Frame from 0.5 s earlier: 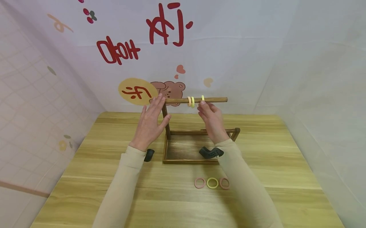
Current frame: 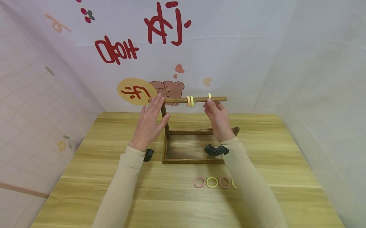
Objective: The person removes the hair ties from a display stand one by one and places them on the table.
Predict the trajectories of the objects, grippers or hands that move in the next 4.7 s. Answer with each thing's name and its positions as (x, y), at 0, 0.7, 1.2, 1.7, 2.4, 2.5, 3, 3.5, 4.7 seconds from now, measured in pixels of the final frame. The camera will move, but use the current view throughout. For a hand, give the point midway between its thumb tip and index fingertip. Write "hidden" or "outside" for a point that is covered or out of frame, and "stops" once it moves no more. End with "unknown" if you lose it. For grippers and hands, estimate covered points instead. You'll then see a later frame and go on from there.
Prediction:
yellow hair tie: (209, 97) (220, 95) (229, 95) (234, 99) (243, 110) (245, 112) (248, 121) (252, 132) (260, 153)
right hand: (209, 99) (219, 98) (227, 98) (233, 101) (242, 113) (243, 114) (247, 124) (251, 134) (260, 155)

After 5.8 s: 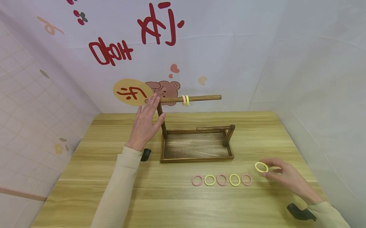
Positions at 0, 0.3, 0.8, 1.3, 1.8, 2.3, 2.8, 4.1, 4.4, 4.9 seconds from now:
yellow hair tie: (261, 167) (261, 172) (260, 177) (259, 179) stops
right hand: (263, 168) (262, 173) (261, 178) (260, 180) (259, 176) (252, 152) (230, 125) (189, 102) (187, 103) (185, 103)

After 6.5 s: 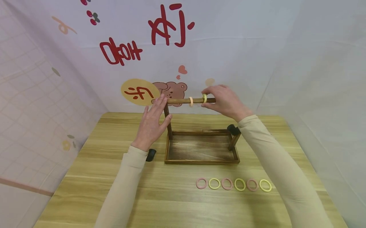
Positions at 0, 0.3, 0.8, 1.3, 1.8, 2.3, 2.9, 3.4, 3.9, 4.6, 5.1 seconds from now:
yellow hair tie: (205, 99) (208, 99) (216, 98) (223, 98) (232, 98) (241, 103) (255, 122) (264, 137) (268, 155) (274, 174) (278, 180)
right hand: (203, 100) (206, 100) (213, 99) (221, 99) (229, 98) (239, 104) (253, 123) (262, 139) (268, 157) (274, 175) (278, 181)

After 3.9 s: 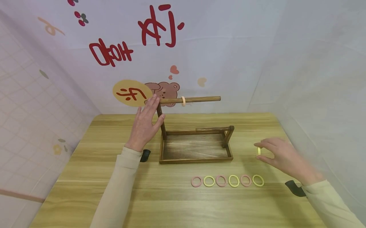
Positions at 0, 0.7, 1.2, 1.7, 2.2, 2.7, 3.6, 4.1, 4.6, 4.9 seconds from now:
yellow hair tie: (259, 151) (265, 169) (269, 175) (271, 180) (271, 180) (271, 181) (271, 182) (271, 182) hidden hidden
right hand: (259, 153) (265, 171) (269, 176) (268, 183) (268, 183) (268, 183) (255, 151) (239, 137) (219, 122) (210, 115)

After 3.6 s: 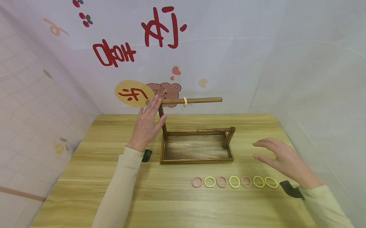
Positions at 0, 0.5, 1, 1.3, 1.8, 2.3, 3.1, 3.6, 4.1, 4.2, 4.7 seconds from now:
peach hair tie: (185, 101) (185, 101) (185, 101) (185, 101) (185, 101) (185, 101) (185, 102) (185, 102) (190, 101) (191, 101) (196, 100)
right hand: (256, 152) (240, 137) (221, 123) (211, 115) (197, 107) (188, 105) (182, 104) (183, 103) (188, 103) (189, 102) (194, 102)

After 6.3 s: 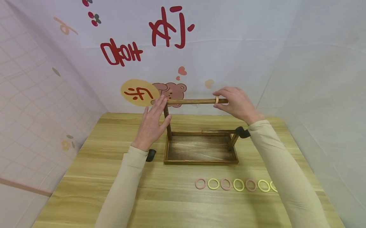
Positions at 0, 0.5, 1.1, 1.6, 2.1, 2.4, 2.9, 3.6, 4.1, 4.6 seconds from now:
peach hair tie: (217, 100) (223, 100) (231, 100) (240, 107) (248, 119) (254, 127) (262, 140) (278, 159) (282, 172) (288, 183)
right hand: (215, 101) (221, 101) (230, 101) (239, 108) (247, 120) (254, 129) (262, 142) (277, 161) (281, 173) (287, 185)

